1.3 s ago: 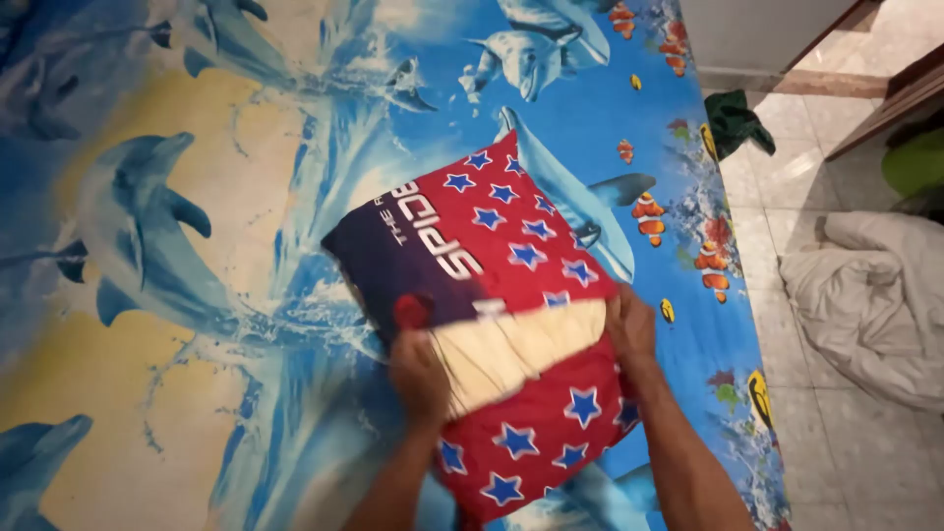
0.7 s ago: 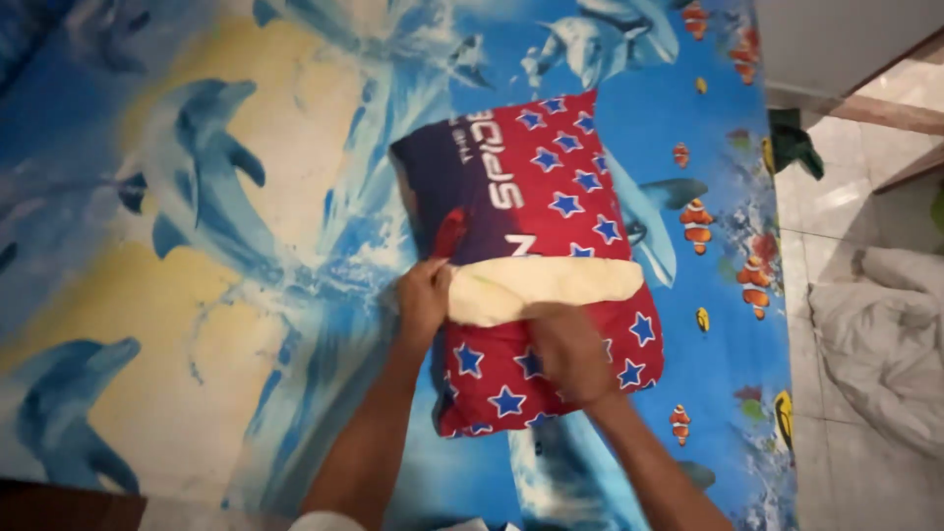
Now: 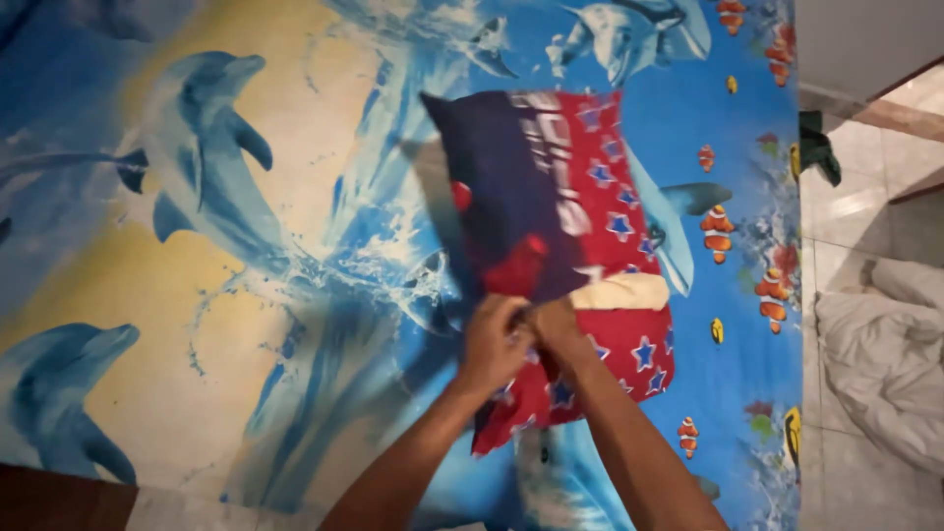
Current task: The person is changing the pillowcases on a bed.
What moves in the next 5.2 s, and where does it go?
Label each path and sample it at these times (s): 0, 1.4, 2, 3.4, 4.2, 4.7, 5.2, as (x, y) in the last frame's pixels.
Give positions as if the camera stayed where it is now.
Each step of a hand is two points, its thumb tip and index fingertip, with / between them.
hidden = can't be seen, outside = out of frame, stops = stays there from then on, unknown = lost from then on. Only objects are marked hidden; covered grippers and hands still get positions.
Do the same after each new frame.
pillow in red and navy Spider-Man pillowcase: (558, 263) (522, 255) (520, 254) (568, 165) (469, 246) (479, 255) (489, 308)
left hand: (537, 333)/(535, 318) (467, 280)/(457, 270) (444, 254)/(433, 253) (462, 246)/(460, 235) (455, 322)/(407, 292) (358, 273)/(303, 256) (363, 350)/(365, 350)
right hand: (505, 322)/(503, 303) (566, 269)/(574, 255) (574, 254)/(587, 272) (523, 281)/(570, 291) (618, 367)/(588, 366) (666, 336)/(650, 343) (623, 352)/(616, 361)

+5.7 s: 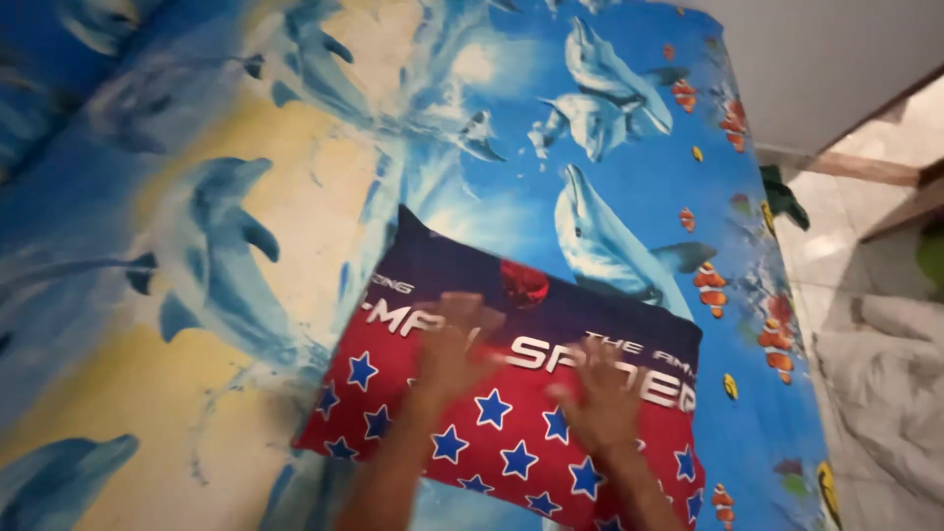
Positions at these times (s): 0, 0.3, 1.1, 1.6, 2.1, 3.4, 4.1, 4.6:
pillow in red and navy Spider-Man pillowcase: (504, 386) (517, 387) (493, 394) (497, 381) (501, 398) stops
left hand: (499, 359)/(468, 308) (370, 318)/(341, 314) (311, 376)/(323, 362) (464, 451)/(448, 390) (547, 472)/(548, 420) (562, 406)/(553, 356) (544, 482)/(544, 426) (533, 472)/(537, 427)
right hand: (557, 389)/(576, 347) (691, 403)/(687, 412) (717, 432)/(700, 433) (608, 432)/(624, 397) (512, 451)/(503, 441) (518, 343)/(520, 339) (556, 496)/(578, 484) (537, 509)/(554, 500)

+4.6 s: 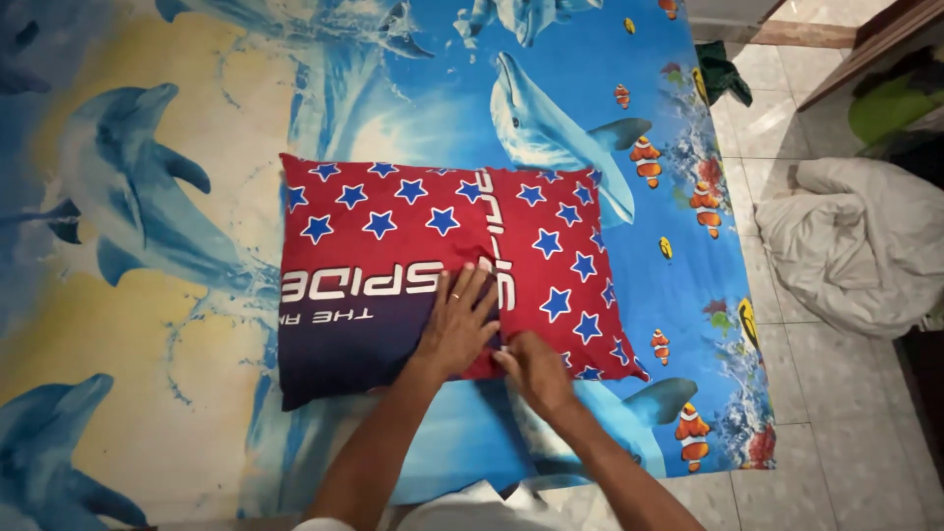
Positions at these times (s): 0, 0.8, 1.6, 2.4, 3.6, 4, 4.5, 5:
pillow in red and navy Spider-Man pillowcase: (450, 277) (454, 251) (445, 265) (448, 268) (430, 284) (399, 265) (404, 285) (402, 291)
left hand: (491, 329)/(489, 290) (482, 296)/(499, 266) (494, 311)/(494, 274) (502, 338)/(502, 294) (223, 265)/(241, 254) (315, 300)/(316, 294) (430, 367)/(432, 379) (417, 330)/(410, 311)
right hand: (497, 355)/(512, 347) (542, 299)/(548, 307) (514, 289)/(521, 289) (515, 276)/(524, 243) (647, 288)/(606, 279) (586, 286)/(583, 272) (568, 317)/(560, 319) (559, 258)/(579, 236)

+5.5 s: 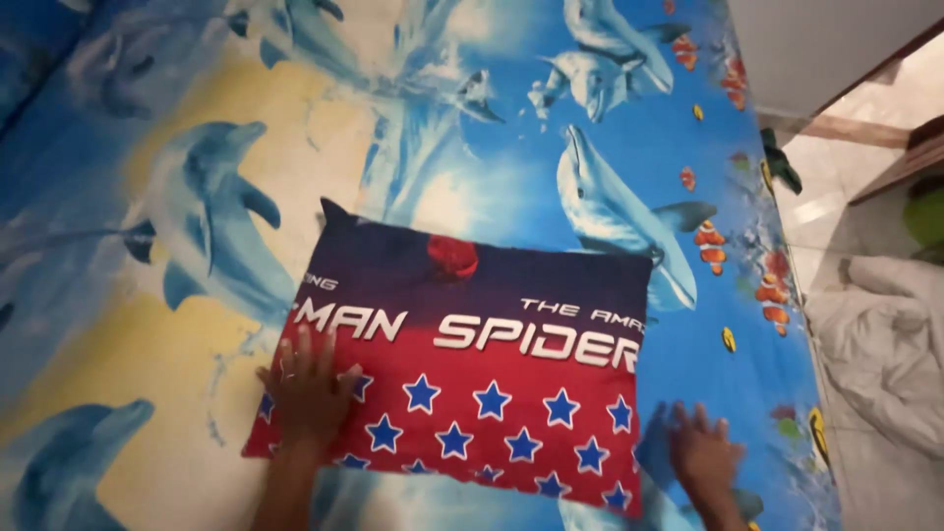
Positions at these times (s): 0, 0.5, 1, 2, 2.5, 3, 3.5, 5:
pillow in red and navy Spider-Man pillowcase: (460, 354) (454, 360) (472, 324) (462, 312) (456, 310) (455, 320) (462, 315) (460, 323)
left hand: (359, 361)/(330, 323) (401, 285)/(385, 262) (292, 221)/(296, 250) (377, 364)/(350, 323) (485, 339)/(478, 294) (479, 368)/(481, 343) (503, 360)/(503, 323) (508, 345)/(497, 325)
right hand: (662, 424)/(670, 400) (532, 318)/(546, 286) (667, 285)/(657, 298) (516, 389)/(533, 341) (519, 355)/(534, 339) (480, 375)/(491, 352) (508, 425)/(515, 415) (516, 285)/(526, 293)

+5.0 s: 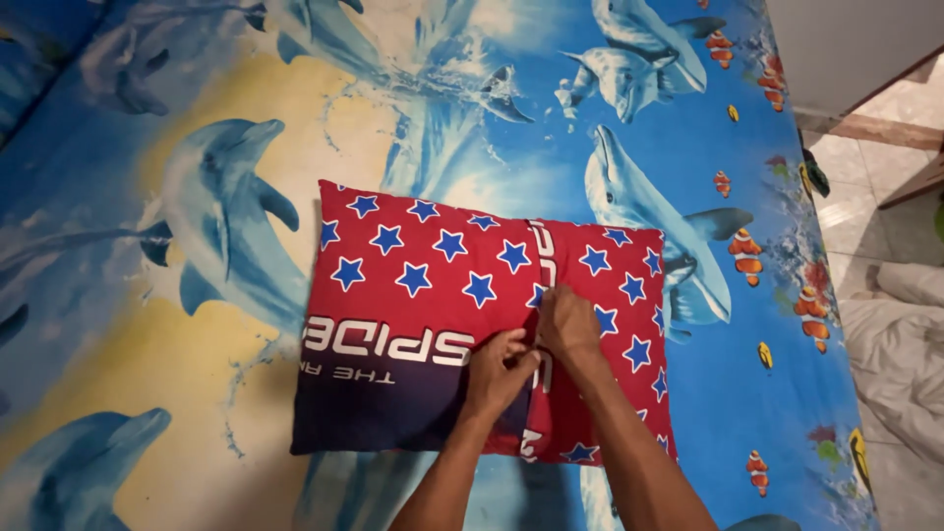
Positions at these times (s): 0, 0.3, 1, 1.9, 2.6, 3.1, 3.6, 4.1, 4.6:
pillow in red and navy Spider-Man pillowcase: (484, 330) (485, 336) (493, 347) (438, 323) (432, 333) (439, 339) (435, 326) (353, 327) (327, 328)
left hand: (535, 354)/(522, 332) (522, 354)/(523, 361) (520, 414)/(509, 400) (459, 451)/(452, 427) (362, 354)/(325, 328) (335, 372)/(278, 364) (382, 334)/(338, 331) (302, 389)/(242, 388) (215, 391)/(202, 377)
right hand: (544, 292)/(553, 300) (515, 300)/(522, 304) (519, 256)/(542, 213) (482, 444)/(490, 408) (610, 347)/(633, 328) (586, 330)/(604, 315) (559, 356)/(575, 340) (472, 329)/(490, 305) (475, 383)/(487, 372)

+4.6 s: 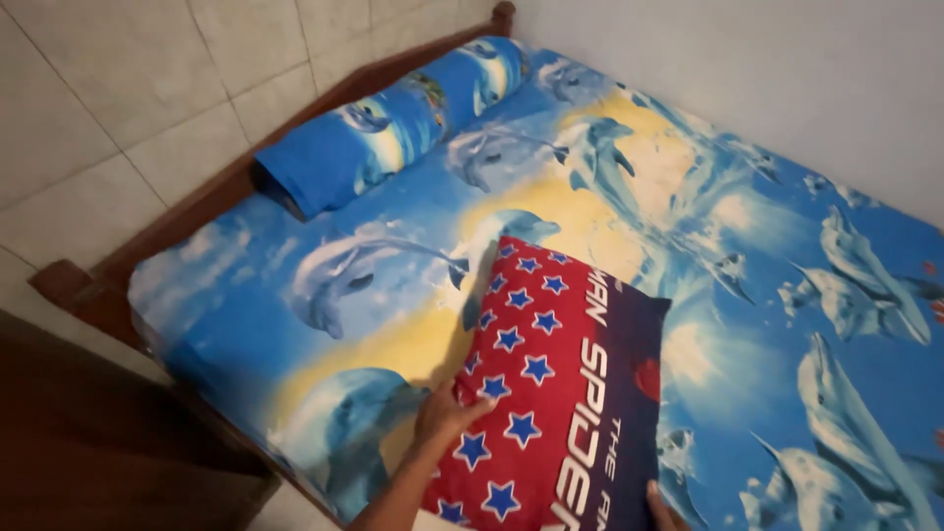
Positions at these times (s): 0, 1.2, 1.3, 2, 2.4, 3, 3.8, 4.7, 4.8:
pillow in red and navy Spider-Man pillowcase: (553, 391) (332, 179) (318, 196) (324, 166) (324, 166) hidden hidden hidden hidden
left hand: (494, 398)/(464, 382) (244, 183)/(223, 162) (274, 214)/(227, 182) (361, 263)/(335, 219) unknown
right hand: (643, 507)/(646, 502) (394, 275)/(409, 269) (359, 276)/(390, 264) (392, 282)/(428, 278) (544, 403)/(575, 400) outside unknown

